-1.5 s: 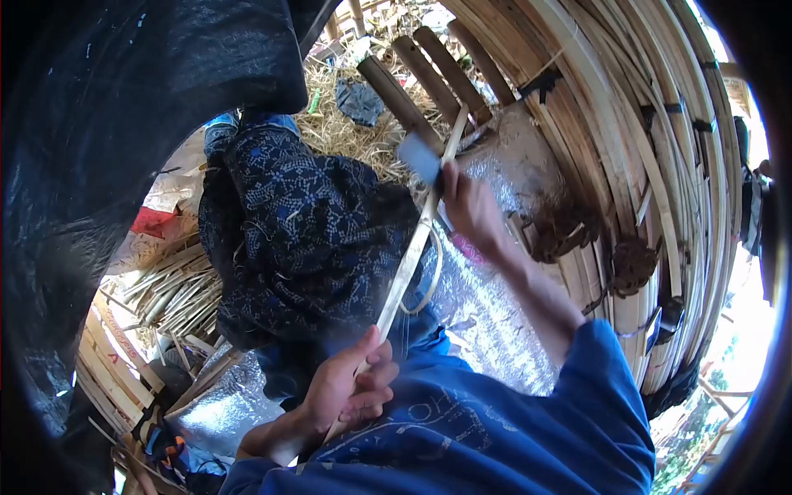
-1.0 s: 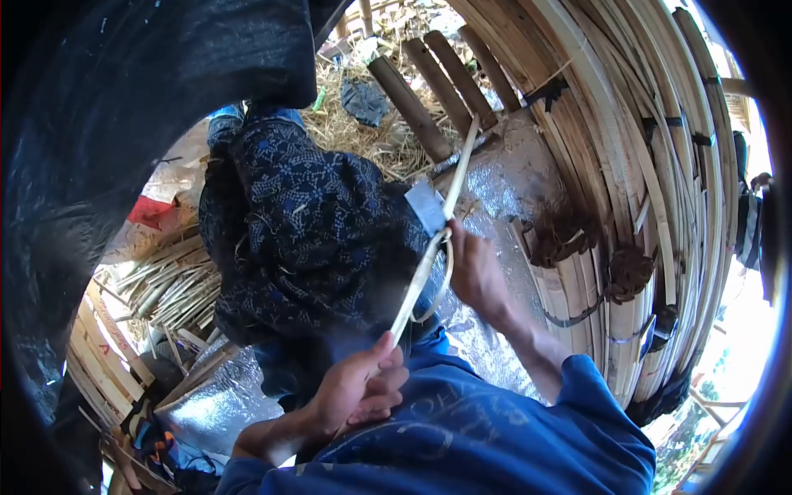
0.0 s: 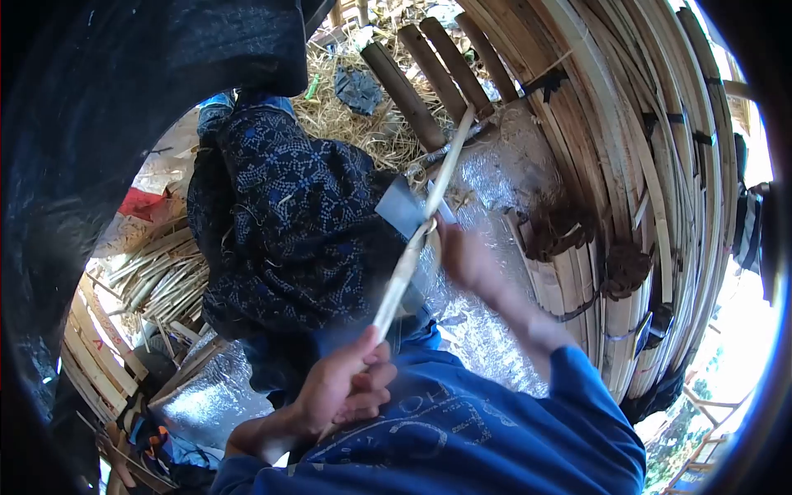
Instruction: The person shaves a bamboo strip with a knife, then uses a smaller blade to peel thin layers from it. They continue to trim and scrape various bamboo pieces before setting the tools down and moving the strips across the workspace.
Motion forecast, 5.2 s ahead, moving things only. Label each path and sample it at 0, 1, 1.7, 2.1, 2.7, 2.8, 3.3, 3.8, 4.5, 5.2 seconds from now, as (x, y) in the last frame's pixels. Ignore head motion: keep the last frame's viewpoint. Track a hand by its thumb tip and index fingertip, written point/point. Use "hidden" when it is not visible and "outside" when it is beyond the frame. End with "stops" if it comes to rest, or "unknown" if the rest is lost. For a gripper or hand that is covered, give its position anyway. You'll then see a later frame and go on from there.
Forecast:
large broad-bladed knife: (443, 243) (446, 272) (466, 252) (503, 228) (480, 255) (523, 219) (486, 288) (511, 257) stops
small pink-handled knife: (447, 214) (447, 214) (447, 214) (447, 214) (447, 214) (447, 214) (447, 214) (464, 222) (484, 235) (517, 227)
right hand: (443, 232)/(446, 231) (432, 260)/(439, 252) (462, 228)/(457, 246) (517, 196)/(486, 236) (470, 232)/(468, 245) (518, 202)/(494, 226) (484, 280)/(488, 281) (458, 222)/(472, 211) (471, 238)/(460, 240) (504, 228)/(492, 255)

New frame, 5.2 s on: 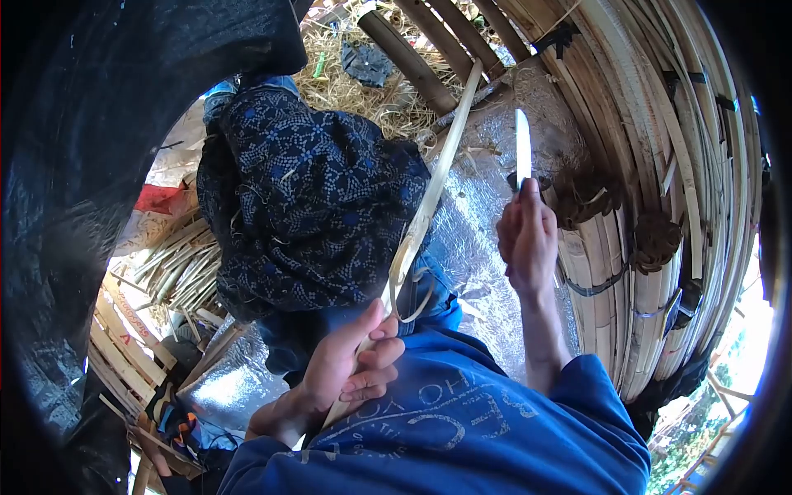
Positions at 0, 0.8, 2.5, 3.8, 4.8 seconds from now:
long pale bamboo strip: (417, 230) (413, 228) hidden (394, 230) (384, 235)
small pink-handled knife: (526, 181) (428, 258) (458, 184) (405, 270) (404, 238)
right hand: (521, 190)/(509, 221) (433, 255)/(429, 294) (437, 193)/(425, 205) (402, 285)/(418, 276) (396, 266)/(416, 258)

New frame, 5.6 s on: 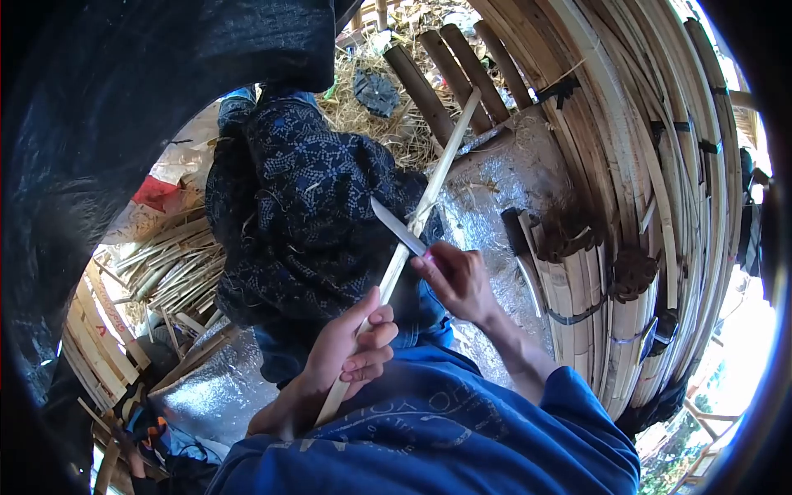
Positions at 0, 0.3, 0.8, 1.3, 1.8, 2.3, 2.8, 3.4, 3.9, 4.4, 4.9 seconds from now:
long pale bamboo strip: (403, 250) (407, 252) (414, 240) (417, 238) (413, 242) (415, 249) (418, 257) (416, 258) (417, 260) (417, 256) (418, 253)
small pink-handled knife: (424, 252) (444, 237) (471, 195) (444, 205) (439, 211) (435, 219) (457, 199) (409, 300) (423, 262) (442, 222) (452, 214)
right hand: (416, 262)/(428, 265) (432, 255)/(442, 265) (482, 190)/(461, 217) (448, 204)/(438, 227) (444, 211)/(434, 244) (445, 214)/(434, 247) (461, 190)/(467, 216) (434, 263)/(422, 262) (429, 257)/(420, 262) (447, 214)/(442, 235) (454, 215)/(454, 254)

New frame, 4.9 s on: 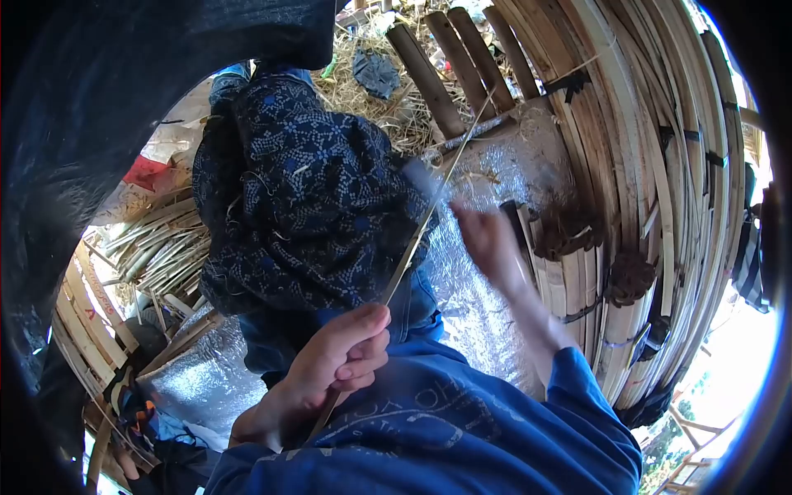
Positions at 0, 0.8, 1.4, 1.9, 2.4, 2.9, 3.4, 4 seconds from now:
long pale bamboo strip: (412, 247) (411, 247) (413, 246) (410, 251) (412, 252) (404, 260) stops
small pink-handled knife: (450, 205) (435, 227) (426, 246) (428, 239) (456, 203) (445, 236) (443, 262) (461, 270)
left hand: (379, 310)/(372, 329) (380, 308)/(377, 330) (369, 296)/(372, 330) (368, 297)/(371, 330) (371, 303)/(382, 334) (401, 270)/(395, 260) (387, 262)/(378, 269) (382, 283)/(378, 285)
right hand: (452, 207)/(450, 248) (445, 223)/(432, 239) (432, 241)/(422, 260) (437, 232)/(428, 265) (473, 215)/(440, 197) (459, 235)/(432, 228) (439, 271)/(440, 242) (469, 263)/(454, 275)

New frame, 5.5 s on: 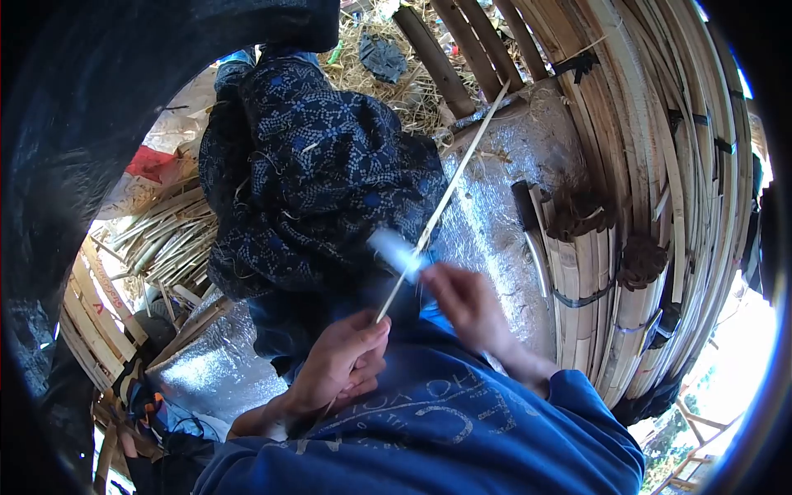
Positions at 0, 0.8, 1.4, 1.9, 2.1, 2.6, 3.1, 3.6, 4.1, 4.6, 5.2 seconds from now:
long pale bamboo strip: (422, 243) (418, 245) (419, 244) (421, 250) (421, 248) (421, 252) (418, 242) (408, 223) (411, 224) (410, 227) (405, 230)
small pink-handled knife: (423, 272) (434, 245) (423, 260) (412, 277) (454, 229) (444, 238) (453, 216) (453, 209) (426, 247) (419, 251) (440, 232)
left hand: (381, 319)/(394, 330) (380, 320)/(391, 334) (381, 321)/(392, 335) (394, 333)/(395, 334) (392, 333)/(393, 332) (390, 328)/(390, 337) (371, 309)/(390, 331) (356, 288)/(391, 325) (359, 285)/(378, 328) (363, 288)/(369, 334) (358, 287)/(358, 334)
right hand: (429, 272)/(425, 286) (438, 245)/(442, 271) (424, 258)/(436, 278) (417, 277)/(422, 282) (461, 223)/(469, 248) (453, 243)/(451, 259) (456, 216)/(460, 243) (455, 210)/(451, 223) (430, 254)/(440, 261) (415, 258)/(432, 272) (423, 238)/(442, 250)

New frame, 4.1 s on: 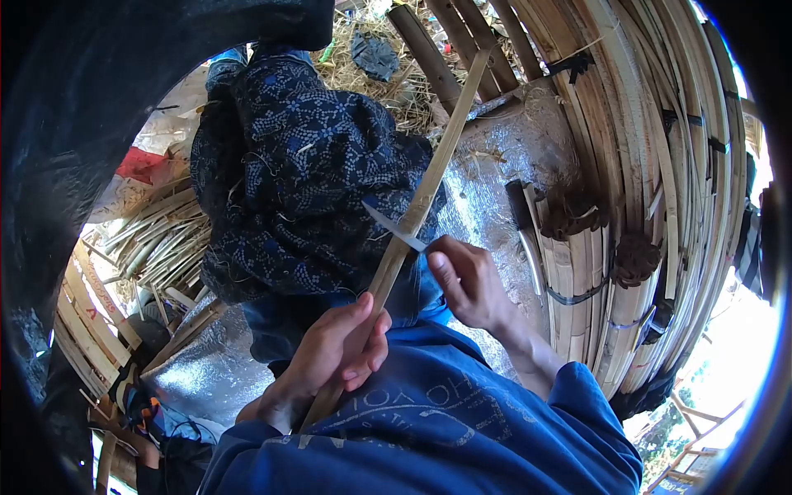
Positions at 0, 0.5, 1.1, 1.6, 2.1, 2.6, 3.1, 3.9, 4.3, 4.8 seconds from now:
long pale bamboo strip: (410, 226) (409, 230) (403, 232) (404, 227) (402, 219) (410, 229) (411, 216) (418, 201) (412, 204) (409, 210)
small pink-handled knife: (424, 249) (417, 253) (437, 233) (437, 243) (429, 204) (439, 219) (506, 113) (475, 80) (446, 133) (481, 186)
left hand: (357, 289)/(378, 332) (362, 291)/(369, 337) (357, 290)/(358, 338) (362, 299)/(382, 328) (366, 292)/(390, 313) (367, 294)/(379, 328) (358, 282)/(373, 317) (363, 277)/(373, 312) stops
right hand: (429, 256)/(438, 262) (413, 260)/(430, 273) (420, 240)/(439, 251) (429, 249)/(456, 267) (425, 210)/(447, 228) (431, 225)/(448, 241) (504, 112)/(497, 121) (479, 70)/(480, 88) (453, 129)/(456, 151) (485, 195)/(485, 157)

